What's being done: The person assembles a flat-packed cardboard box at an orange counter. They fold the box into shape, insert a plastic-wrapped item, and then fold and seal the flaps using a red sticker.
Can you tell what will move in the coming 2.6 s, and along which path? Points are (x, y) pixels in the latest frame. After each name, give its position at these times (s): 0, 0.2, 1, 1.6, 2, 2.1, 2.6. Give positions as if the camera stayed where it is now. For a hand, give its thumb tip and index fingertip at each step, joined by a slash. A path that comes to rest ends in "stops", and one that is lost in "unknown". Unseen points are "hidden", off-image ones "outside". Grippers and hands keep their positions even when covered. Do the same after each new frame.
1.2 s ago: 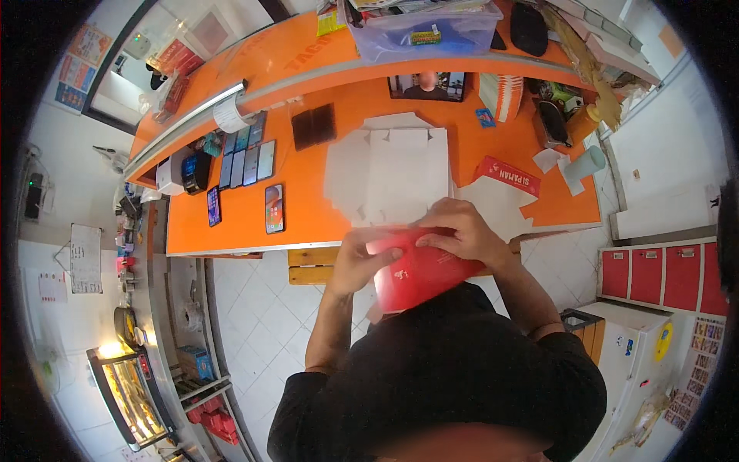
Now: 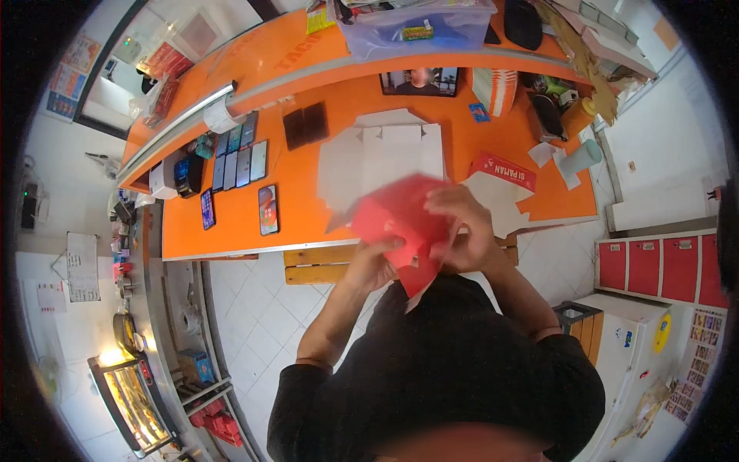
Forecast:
red cardboard box: (404, 228) (392, 209) (371, 198) (370, 203) (391, 205) (394, 209) (382, 209)
left hand: (398, 243)/(405, 217) (377, 228)/(392, 210) (376, 212)/(370, 188) (402, 233)/(381, 204) (414, 229)/(405, 207) (417, 230)/(410, 210) (370, 213)/(377, 191)
right hand: (427, 239)/(430, 211) (417, 272)/(408, 242) (411, 240)/(406, 218) (418, 236)/(415, 215) (412, 222)/(413, 212) (411, 223)/(414, 212) (416, 245)/(414, 224)

